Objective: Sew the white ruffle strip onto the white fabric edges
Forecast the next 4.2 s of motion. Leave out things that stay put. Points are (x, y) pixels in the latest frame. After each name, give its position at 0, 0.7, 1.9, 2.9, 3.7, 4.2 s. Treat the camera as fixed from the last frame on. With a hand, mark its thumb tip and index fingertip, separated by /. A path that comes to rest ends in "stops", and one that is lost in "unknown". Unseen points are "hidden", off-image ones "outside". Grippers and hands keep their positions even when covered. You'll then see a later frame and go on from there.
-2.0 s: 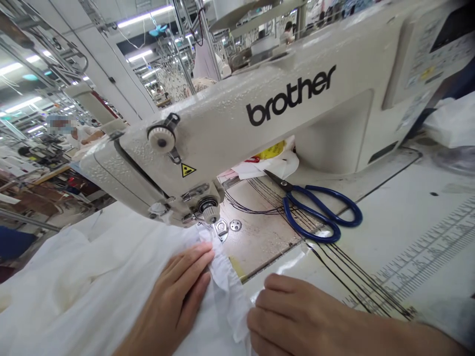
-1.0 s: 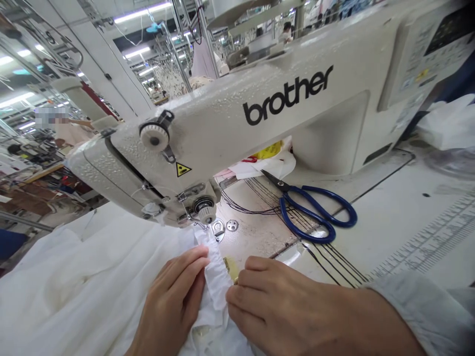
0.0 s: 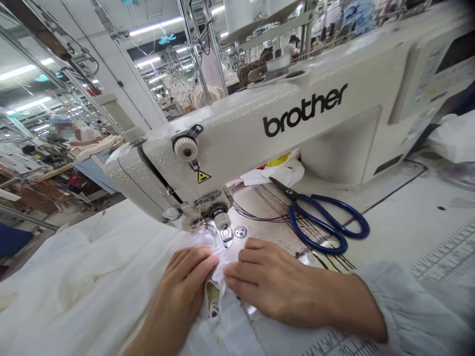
large white fabric piece: (96, 282) (89, 279) (91, 268) (94, 269) (84, 288) (70, 308)
white ruffle strip: (230, 292) (224, 284) (222, 271) (220, 277) (223, 284) (229, 299)
left hand: (205, 267)/(220, 259) (201, 258)/(215, 252) (211, 267)/(219, 255) (208, 266)/(218, 260) (207, 241)/(215, 241) (207, 243)/(214, 241)
right hand: (232, 281)/(239, 289) (230, 276)/(236, 279) (241, 301)/(231, 302) (241, 312)/(236, 318) (232, 285)/(225, 284) (241, 284)/(226, 288)

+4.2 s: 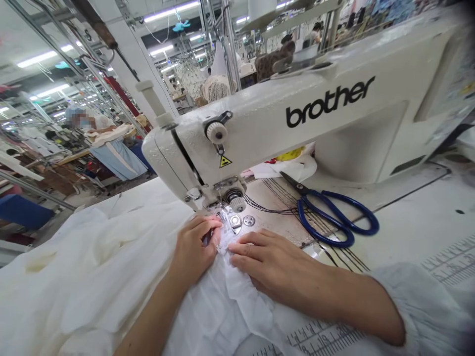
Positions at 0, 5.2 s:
large white fabric piece: (104, 267) outside
blue-handled scissors: (324, 207) outside
right hand: (248, 265)/(234, 267) outside

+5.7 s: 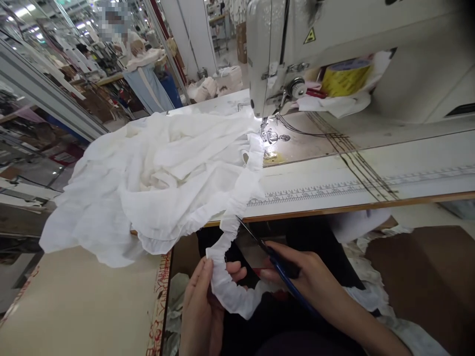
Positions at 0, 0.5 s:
blue-handled scissors: (281, 265) (290, 280)
left hand: (214, 260)/(220, 253) (224, 273)/(228, 271)
right hand: (262, 272)/(257, 249) (275, 290)/(268, 271)

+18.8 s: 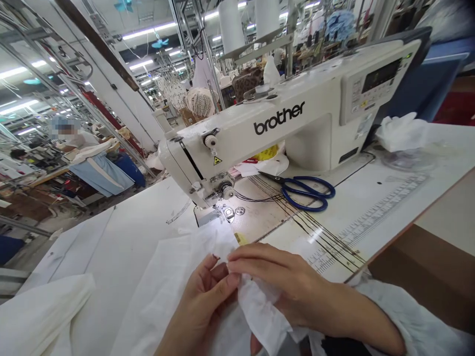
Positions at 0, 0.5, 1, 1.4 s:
white ruffle strip: (260, 311) (261, 292) (256, 287) (243, 271)
left hand: (243, 271)/(232, 260) (240, 259)/(229, 233) (232, 245)/(226, 259) (218, 230)/(215, 238)
right hand: (259, 295)/(227, 268) (263, 311)/(243, 279) (287, 286)/(246, 281) (248, 268)/(228, 255)

